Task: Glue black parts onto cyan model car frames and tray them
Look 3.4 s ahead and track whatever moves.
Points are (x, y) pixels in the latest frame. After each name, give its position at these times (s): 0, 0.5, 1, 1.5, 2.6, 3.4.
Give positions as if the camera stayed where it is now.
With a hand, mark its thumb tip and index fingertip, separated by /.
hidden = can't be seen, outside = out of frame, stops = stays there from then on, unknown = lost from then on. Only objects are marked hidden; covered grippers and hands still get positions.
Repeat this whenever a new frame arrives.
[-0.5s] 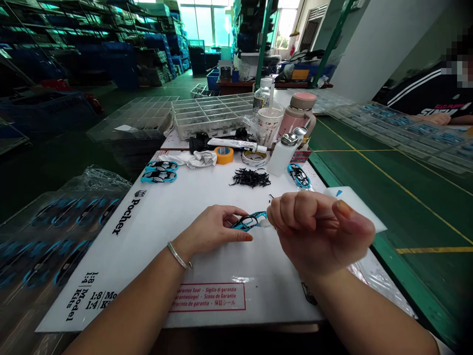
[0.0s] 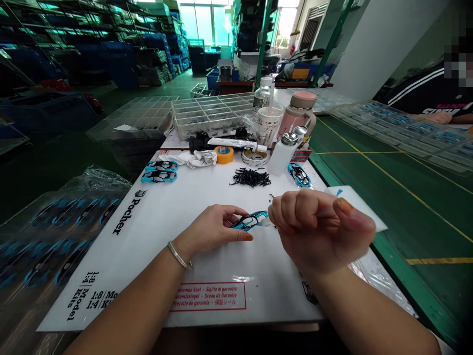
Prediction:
cyan model car frame: (250, 220) (249, 219) (248, 219) (249, 219) (247, 220) (274, 230)
clear glue syringe: (307, 215) (306, 215) (306, 217) (308, 216) (376, 179) (384, 195)
left hand: (255, 239)/(252, 217) (255, 238)/(251, 217) (255, 237)/(252, 218) (255, 237)/(251, 217) (254, 235)/(252, 217) (252, 225)/(258, 233)
right hand: (346, 199)/(321, 230) (346, 204)/(319, 231) (345, 207)/(320, 234) (347, 206)/(320, 233) outside/(407, 166) outside/(395, 193)

